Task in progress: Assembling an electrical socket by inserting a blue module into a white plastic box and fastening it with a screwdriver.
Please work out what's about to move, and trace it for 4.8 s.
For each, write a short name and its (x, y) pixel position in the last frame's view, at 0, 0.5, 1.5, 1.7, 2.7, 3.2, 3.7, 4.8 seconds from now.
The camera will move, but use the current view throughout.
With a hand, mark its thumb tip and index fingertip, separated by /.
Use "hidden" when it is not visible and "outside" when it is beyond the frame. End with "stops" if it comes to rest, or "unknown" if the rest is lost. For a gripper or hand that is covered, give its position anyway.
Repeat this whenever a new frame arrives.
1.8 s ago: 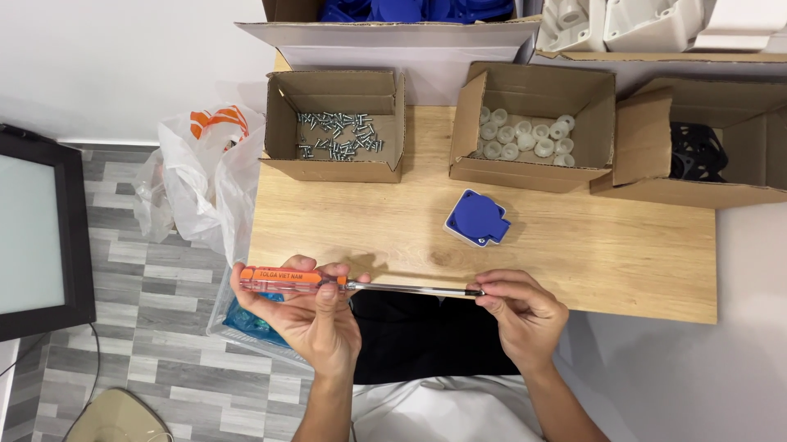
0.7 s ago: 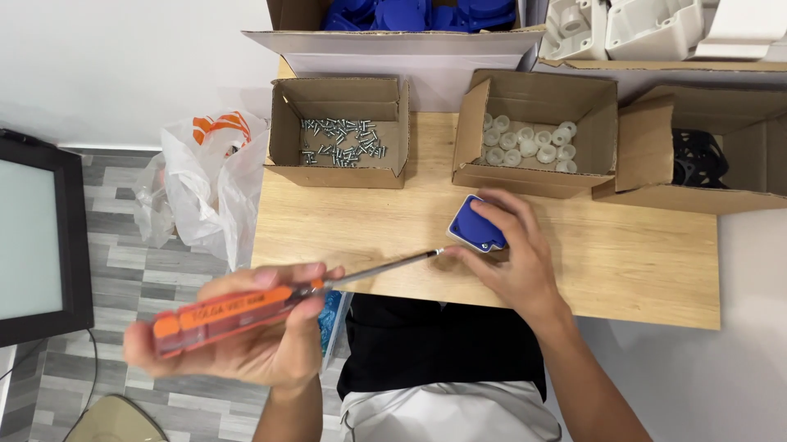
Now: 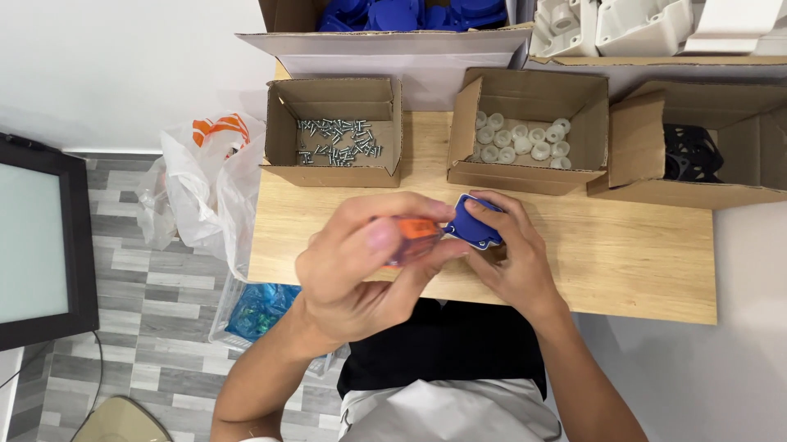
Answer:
orange-handled screwdriver: (421, 233) (461, 200) (469, 227) (464, 229) (439, 211) (460, 233) (463, 239) (464, 223)
small silver screw: (450, 228) (454, 236) (463, 257) (462, 257) (462, 255) (470, 261) hidden hidden
left hand: (457, 247)/(389, 225) (528, 221)/(477, 161) (484, 213)/(512, 192) (452, 194)/(523, 177) (487, 217)/(476, 150) (438, 215)/(494, 169) (452, 214)/(504, 193) (494, 233)/(488, 162)

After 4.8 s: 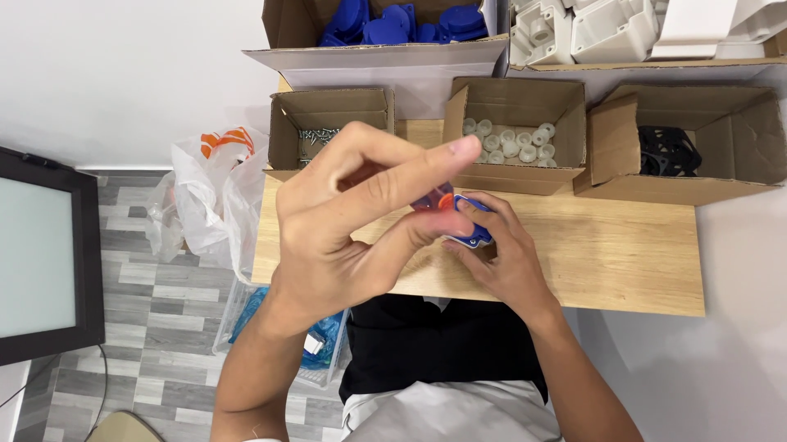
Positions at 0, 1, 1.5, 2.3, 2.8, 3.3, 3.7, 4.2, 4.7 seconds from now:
orange-handled screwdriver: (440, 201) (436, 206) (441, 202) (456, 226) (449, 207) (430, 210) (433, 201) (443, 207) (453, 221)
left hand: (469, 211)/(457, 146) (429, 197)/(480, 162) (456, 194)/(466, 145) (414, 207)/(504, 178) (466, 202)/(471, 143) (432, 203)/(472, 162) (469, 208)/(455, 141) (418, 200)/(479, 157) (423, 205)/(488, 175)
right hand: (447, 244)/(459, 201) (448, 247)/(460, 208) (448, 246)/(459, 210) (452, 245)/(464, 224) (453, 246)/(462, 209) (449, 248)/(458, 206) (450, 245)/(459, 210) (449, 247)/(460, 208) (454, 246)/(461, 216)

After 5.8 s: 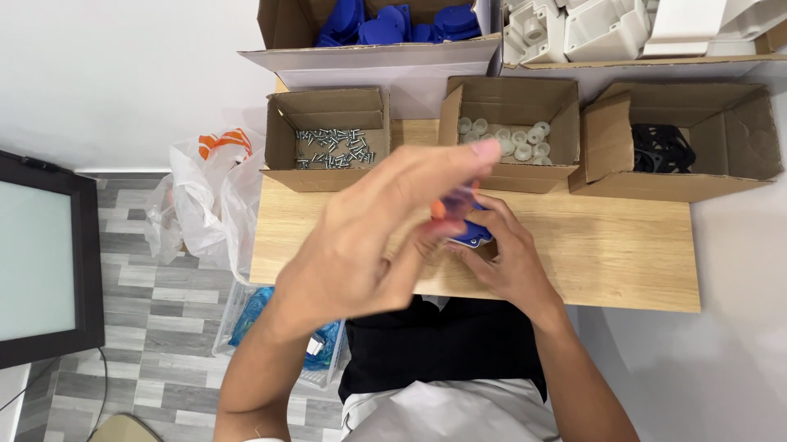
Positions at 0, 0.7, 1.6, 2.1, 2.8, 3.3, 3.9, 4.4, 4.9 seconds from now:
orange-handled screwdriver: (451, 206) (444, 205) (459, 209) (469, 212) (482, 223) (481, 224) (462, 220) (448, 240) (367, 199)
left hand: (439, 205)/(478, 159) (428, 197)/(478, 161) (439, 202)/(493, 177) (479, 214)/(480, 167) (496, 248)/(502, 168) (450, 228)/(496, 170) (389, 226)/(505, 176) (441, 234)/(479, 211) (450, 253)/(486, 227)

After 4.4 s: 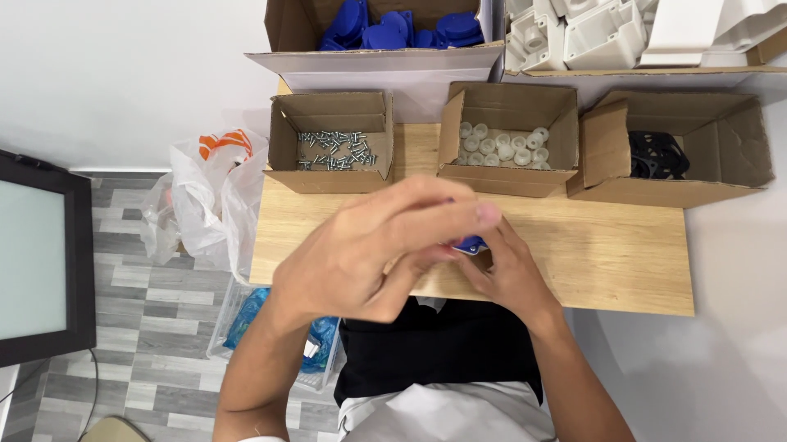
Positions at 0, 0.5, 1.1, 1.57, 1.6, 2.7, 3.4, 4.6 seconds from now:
orange-handled screwdriver: (455, 241) (377, 200) (268, 144) (387, 226) (397, 222) (554, 278) (558, 308) (512, 309)
left hand: (447, 235)/(486, 213) (455, 255)/(492, 229) (304, 138)/(137, 124) (398, 263)/(411, 255) (419, 264)/(428, 255) (348, 144)/(358, 154) (347, 150)/(348, 159) (379, 254)/(382, 244)
right hand: (453, 255)/(458, 218) (455, 259)/(460, 221) (446, 259)/(452, 220) (449, 313)/(486, 249) (450, 331)/(494, 258) (595, 317)/(581, 293) (605, 347)/(591, 320) (544, 342)/(540, 321)

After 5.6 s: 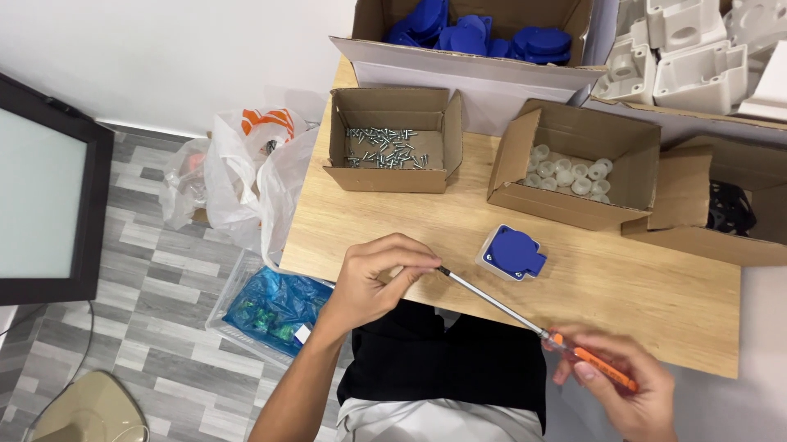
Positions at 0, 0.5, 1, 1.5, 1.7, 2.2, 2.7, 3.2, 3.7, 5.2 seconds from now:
orange-handled screwdriver: (546, 335) (665, 311) (767, 285) (653, 255) (632, 248) (615, 238) (608, 231) (602, 240) stops
blue socket module in white box: (514, 253) (514, 253) (514, 257) (493, 255) stops
small silver screw: (438, 268) (474, 250) (548, 242) (532, 255) (531, 253) (537, 254) (536, 254) (541, 256) (544, 258) (549, 258)
left hand: (428, 263)/(438, 263) (491, 267)/(480, 194) (534, 285)/(535, 233) (506, 289)/(527, 244) (504, 289)/(526, 246) stops
right hand: (578, 369)/(579, 342) (760, 365)/(786, 331) outside (756, 261)/(722, 211) (709, 266)/outside (670, 247)/(772, 183) (662, 238)/(717, 164) (634, 252)/(684, 170) (660, 249)/(704, 172) (634, 233)/(655, 173)

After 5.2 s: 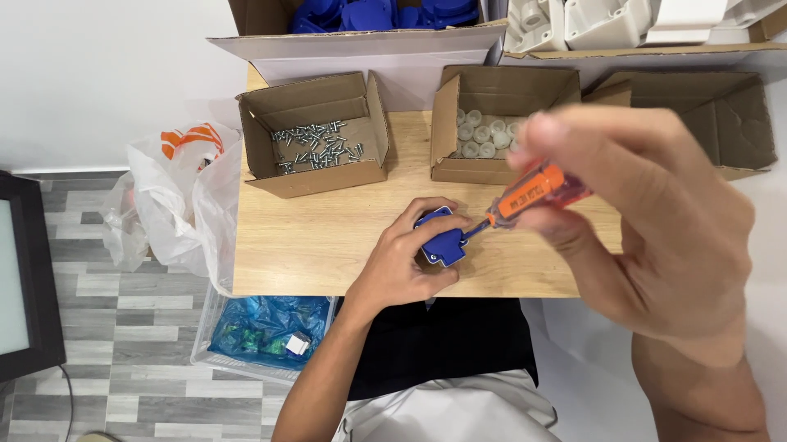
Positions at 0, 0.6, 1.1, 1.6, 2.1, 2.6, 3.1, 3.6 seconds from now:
orange-handled screwdriver: (507, 211) (496, 214) (494, 221) (499, 226) (502, 215) (503, 223) (500, 219) (497, 229)
right hand: (539, 197)/(544, 131) (516, 207)/(514, 147) (511, 215)/(501, 159) (476, 240)/(509, 192) (476, 228)/(502, 173) (467, 245)/(505, 177) (488, 224)/(506, 174) (505, 258)/(490, 176)

